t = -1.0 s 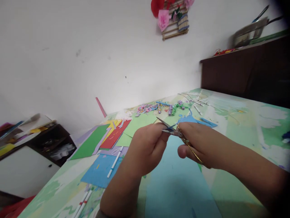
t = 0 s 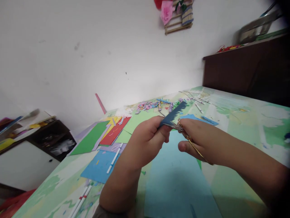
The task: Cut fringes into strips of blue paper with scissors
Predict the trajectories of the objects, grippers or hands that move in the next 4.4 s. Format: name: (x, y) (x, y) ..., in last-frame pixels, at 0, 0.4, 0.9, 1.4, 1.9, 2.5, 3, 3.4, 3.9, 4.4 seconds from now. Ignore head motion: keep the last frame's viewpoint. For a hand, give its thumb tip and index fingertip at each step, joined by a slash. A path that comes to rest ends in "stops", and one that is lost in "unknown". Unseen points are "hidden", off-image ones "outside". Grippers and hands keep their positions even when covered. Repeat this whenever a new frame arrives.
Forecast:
fringed blue paper strip: (173, 114) (175, 118) (174, 121) (173, 114) (173, 115) (176, 117) (176, 120) (174, 115) (174, 118) (177, 117)
left hand: (169, 125)/(167, 139) (171, 128)/(169, 143) (168, 133)/(169, 144) (167, 126)/(167, 137) (165, 126)/(166, 139) (166, 131)/(165, 144) (170, 132)/(170, 140) (166, 128)/(168, 140) (167, 131)/(166, 145) (170, 128)/(168, 137)

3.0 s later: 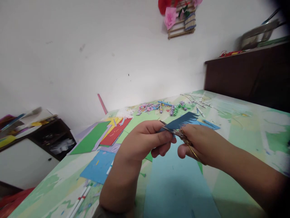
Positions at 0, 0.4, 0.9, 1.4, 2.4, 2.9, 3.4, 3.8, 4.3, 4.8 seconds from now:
fringed blue paper strip: (179, 122) (176, 117) (177, 120) (180, 119) (180, 118) (181, 114) (178, 113) (180, 115) (179, 113) (176, 108)
left hand: (173, 134)/(173, 142) (169, 130)/(171, 142) (170, 133)/(168, 146) (173, 130)/(171, 139) (169, 131)/(171, 141) (171, 128)/(172, 139) (169, 126)/(168, 141) (169, 129)/(167, 144) (172, 125)/(170, 137) (167, 123)/(166, 134)
right hand: (170, 148)/(181, 141) (173, 148)/(182, 143) (171, 150)/(183, 145) (173, 145)/(181, 142) (172, 147)/(183, 147) (171, 147)/(183, 144) (174, 143)/(181, 142) (174, 147)/(181, 147) (170, 144)/(184, 143) (174, 143)/(182, 144)

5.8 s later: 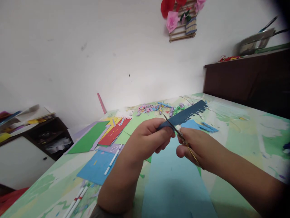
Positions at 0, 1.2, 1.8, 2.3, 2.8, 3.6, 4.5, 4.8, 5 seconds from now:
fringed blue paper strip: (185, 114) (182, 117) (180, 113) (181, 114) (179, 111) (182, 111) (181, 110) (183, 110) (186, 111)
right hand: (168, 149)/(182, 146) (170, 149)/(180, 150) (170, 145)/(179, 146) (172, 145)/(180, 148) (170, 144)/(181, 146) (172, 143)/(182, 145) (171, 145)/(184, 144) (173, 145)/(183, 142) (174, 144)/(184, 144)

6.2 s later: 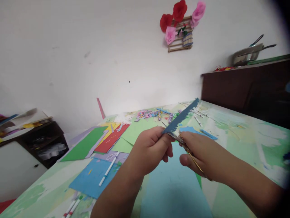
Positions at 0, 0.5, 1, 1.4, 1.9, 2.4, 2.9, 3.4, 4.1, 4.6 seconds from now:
fringed blue paper strip: (181, 117) (182, 118) (179, 118) (180, 117) (180, 118) (182, 117) (183, 119) (185, 117) (183, 118) (187, 121)
left hand: (170, 135)/(174, 146) (169, 136)/(172, 151) (167, 137)/(169, 152) (167, 137)/(169, 149) (169, 135)/(169, 148) (170, 134)/(172, 149) (170, 135)/(172, 151) (171, 134)/(174, 147) (167, 138)/(173, 148) (170, 139)/(173, 154)
right hand: (174, 156)/(183, 151) (173, 157)/(182, 153) (170, 154)/(181, 152) (169, 154)/(183, 152) (170, 158)/(184, 153) (173, 155)/(183, 152) (172, 154)/(184, 151) (171, 153)/(187, 149) (173, 158)/(190, 153) (175, 155)/(188, 151)

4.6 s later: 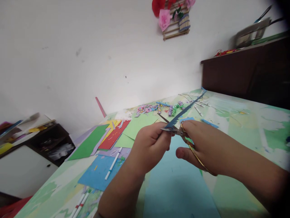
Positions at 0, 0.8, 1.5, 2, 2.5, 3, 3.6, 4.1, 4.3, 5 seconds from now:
fringed blue paper strip: (183, 112) (184, 112) (183, 112) (185, 110) (184, 112) (177, 108) (182, 110) (194, 109) (193, 108) (184, 110)
left hand: (167, 132)/(170, 146) (169, 132)/(169, 149) (166, 132)/(165, 150) (168, 129)/(167, 148) (165, 130)/(165, 145) (162, 133)/(162, 148) (164, 130)/(168, 140) (165, 135)/(170, 146) (165, 133)/(172, 143) (166, 130)/(168, 140)
right hand: (173, 147)/(186, 142) (168, 152)/(184, 141) (169, 157)/(182, 142) (168, 153)/(181, 140) (167, 147)/(181, 140) (167, 147)/(182, 142) (167, 150)/(181, 145) (167, 153)/(180, 145) (166, 150)/(181, 145) (167, 150)/(178, 143)

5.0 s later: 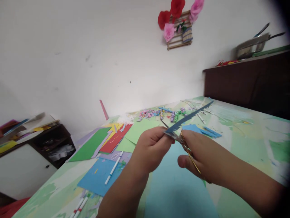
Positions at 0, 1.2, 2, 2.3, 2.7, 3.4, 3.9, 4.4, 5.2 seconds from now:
gold-handled scissors: (182, 140) (182, 142) (208, 115) (207, 122) (211, 110) (214, 114) (195, 127) (194, 131) (192, 133)
fringed blue paper strip: (188, 117) (187, 117) (169, 112) (175, 117) (183, 123) (165, 134) (168, 138) (170, 142) (174, 144)
left hand: (171, 135)/(172, 145) (168, 137)/(171, 145) (161, 129)/(163, 134) (171, 135)/(172, 139) (176, 141)/(175, 144) (165, 123)/(166, 121) (172, 123)/(170, 126) (176, 127)/(176, 134) (178, 130)/(182, 138)
right hand: (171, 155)/(182, 150) (171, 155)/(184, 150) (187, 126)/(192, 128) (185, 127)/(192, 123) (189, 118)/(195, 120) (195, 117)/(202, 121) (185, 136)/(202, 135) (184, 141)/(201, 140) (183, 146)/(198, 143)

